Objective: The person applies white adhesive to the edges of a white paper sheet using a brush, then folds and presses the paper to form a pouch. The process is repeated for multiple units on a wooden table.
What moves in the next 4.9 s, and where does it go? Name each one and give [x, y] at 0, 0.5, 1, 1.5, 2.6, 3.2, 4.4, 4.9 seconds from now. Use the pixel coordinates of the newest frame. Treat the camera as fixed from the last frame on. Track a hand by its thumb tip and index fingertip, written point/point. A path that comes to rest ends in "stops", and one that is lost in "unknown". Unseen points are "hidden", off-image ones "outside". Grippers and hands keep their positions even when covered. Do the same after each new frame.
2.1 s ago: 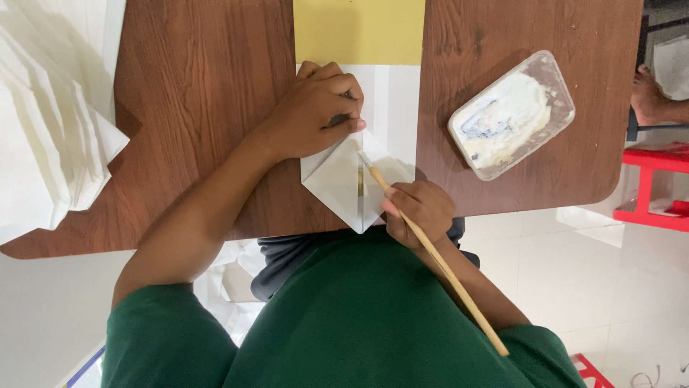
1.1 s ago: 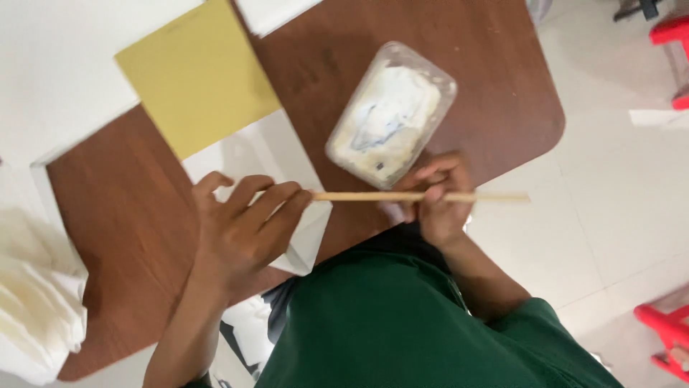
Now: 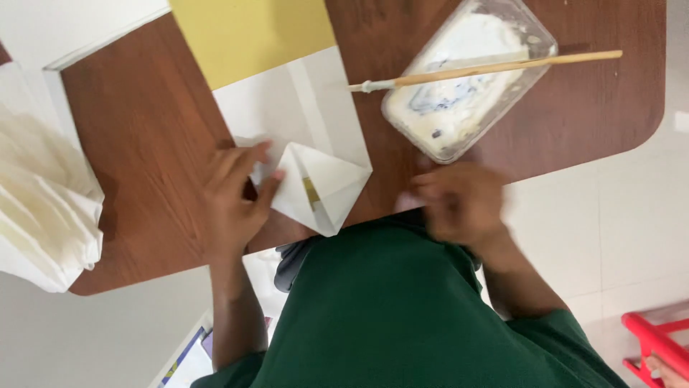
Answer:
folded white paper pouch: [298, 135] [284, 152] [280, 150] [277, 146] [275, 150] [278, 155] [285, 156] [283, 166]
left hand: [280, 165]/[270, 150] [264, 172]/[266, 170] [260, 178]/[262, 174] [257, 172]/[258, 173] [260, 183]/[259, 186] [272, 180]/[243, 163] [287, 219]/[310, 198] [292, 225]/[309, 209]
right hand: [424, 190]/[423, 186] [321, 161]/[322, 153] [318, 162]/[311, 159] [303, 162]/[309, 156] [309, 166]/[313, 167] [312, 177]/[311, 161] [324, 161]/[323, 157] [311, 210]/[312, 175]

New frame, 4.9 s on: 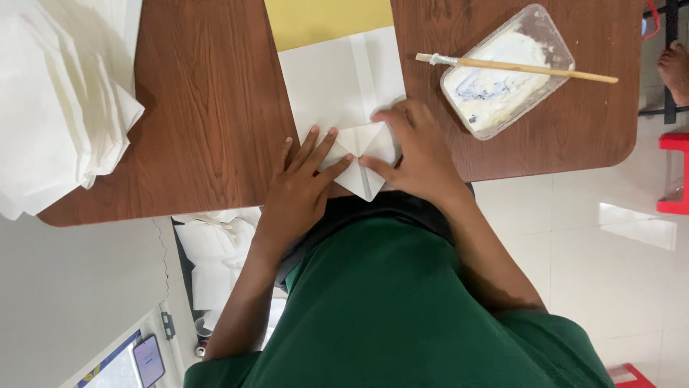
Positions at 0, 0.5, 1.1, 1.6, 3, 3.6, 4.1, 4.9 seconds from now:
left hand: [331, 176]/[356, 159] [351, 200]/[347, 185] [346, 179]/[344, 179] [348, 178]/[346, 177] [352, 159]/[346, 165] [350, 160]/[362, 155] [343, 157]/[352, 148] [382, 213]/[346, 132]
right hand: [361, 157]/[375, 120] [379, 188]/[378, 181] [377, 175]/[374, 171] [389, 167]/[383, 170] [374, 152]/[385, 159] [369, 149]/[392, 159] [377, 135]/[398, 150] [391, 198]/[397, 165]

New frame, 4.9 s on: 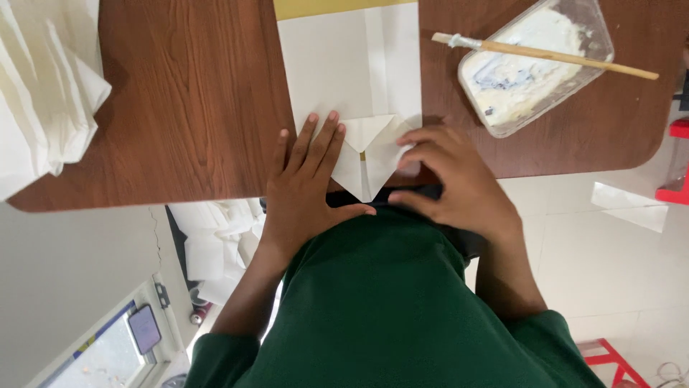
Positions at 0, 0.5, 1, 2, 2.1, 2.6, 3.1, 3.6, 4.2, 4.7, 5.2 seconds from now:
wooden glue brush: [544, 55] [544, 63] outside [554, 214] [586, 215] [558, 228] [557, 227] [565, 220] [647, 128] [663, 141] [662, 158]
clear plastic tub of white glue: [535, 63] [535, 63] [535, 63] [480, 98] [480, 97] [474, 92] [472, 95] [479, 91] [484, 83] [538, 75] [551, 81]
folded white paper pouch: [353, 97] [346, 70] [344, 59] stops
left hand: [381, 214]/[345, 125] [391, 160]/[354, 85] [527, 165]/[524, 47] [459, 161]/[485, 106] [461, 160]/[482, 106] [457, 162]/[473, 97] [453, 162]/[472, 109] [464, 162]/[481, 98] [464, 150]/[489, 100] [520, 153]/[533, 86] [362, 136]/[372, 127]
right hand: [392, 201]/[400, 166] [540, 50]/[537, 47] outside [540, 172]/[522, 162] [563, 175]/[538, 159] [528, 180]/[515, 172] [532, 170]/[520, 165] [551, 168]/[530, 159] [681, 116]/[638, 116] outside/[665, 128] [688, 149]/[659, 140]

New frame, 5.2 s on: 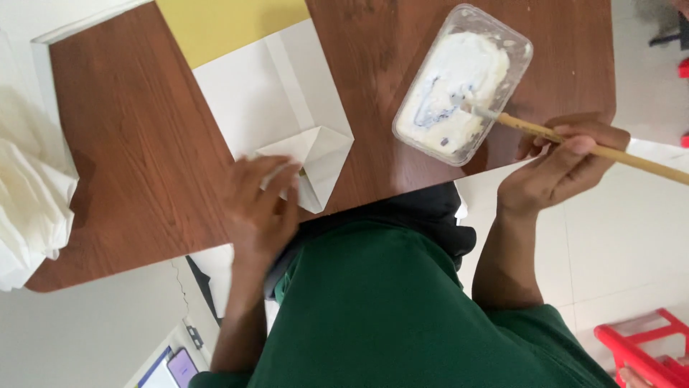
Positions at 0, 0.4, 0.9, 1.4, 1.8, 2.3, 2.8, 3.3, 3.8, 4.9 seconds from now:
wooden glue brush: [581, 144] [595, 175] [620, 90] [619, 91] [617, 89] [573, 92] [556, 123] [443, 225] [401, 240] [397, 194]
left hand: [290, 175]/[296, 167] [424, 161]/[408, 120] [447, 157]/[413, 94] [448, 155]/[412, 94] [448, 156]/[415, 93] [447, 153]/[414, 108] [283, 152]/[290, 138] [294, 171]/[298, 138] [286, 172]/[295, 138] [288, 170]/[295, 138]
right hand: [582, 140]/[563, 131] [542, 128]/[528, 133] [601, 81]/[561, 89] [628, 86]/[587, 90] [586, 84]/[550, 92] [594, 83]/[561, 94] [593, 118]/[576, 126] [385, 212]/[372, 212] [351, 220]/[343, 211] [332, 197]/[336, 192]

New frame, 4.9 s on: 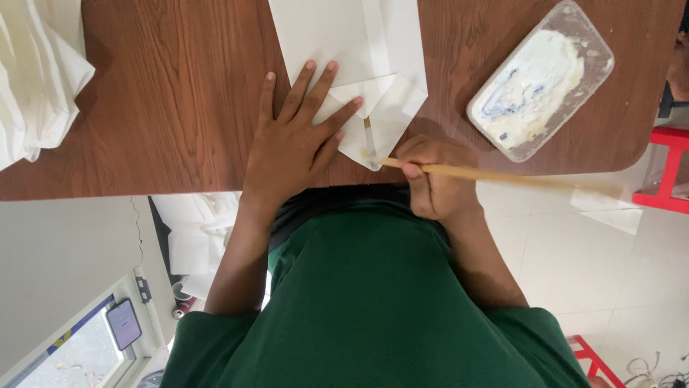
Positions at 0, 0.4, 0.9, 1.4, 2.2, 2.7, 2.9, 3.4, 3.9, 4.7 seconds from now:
wooden glue brush: [479, 175] [467, 188] [478, 216] [472, 224] [508, 215] [508, 226] [503, 187] [531, 201] [526, 221] [487, 180]
right hand: [407, 164]/[402, 161] [400, 168]/[390, 160] [415, 181]/[405, 170] [414, 185]/[406, 176] [447, 179]/[438, 166] [449, 185]/[435, 174] [433, 169]/[423, 162] [462, 183]/[451, 189] [457, 198]/[435, 184] [411, 174]/[417, 189]

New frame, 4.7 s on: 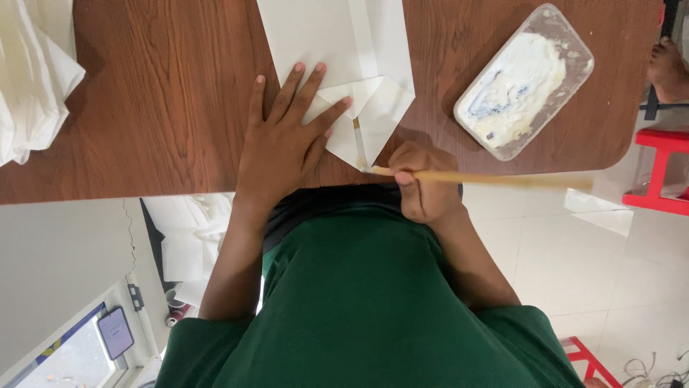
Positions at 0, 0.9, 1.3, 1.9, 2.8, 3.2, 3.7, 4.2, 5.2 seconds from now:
wooden glue brush: [474, 178] [522, 168] [510, 158] [523, 103] [534, 78] stops
left hand: [331, 124]/[350, 95] [332, 128]/[341, 105] [431, 159]/[427, 151] [496, 55]/[489, 52] [403, 50]/[402, 53] [359, 144]/[360, 108] [359, 170]/[354, 111] [357, 171]/[357, 115] [331, 146]/[317, 149]
right hand: [399, 172]/[406, 188] [467, 161]/[452, 157] [477, 156]/[463, 153] [601, 131]/[595, 137] [674, 140]/[672, 148] [430, 161]/[428, 158] [371, 161]/[379, 167] [368, 167]/[373, 168] [371, 135]/[375, 140]

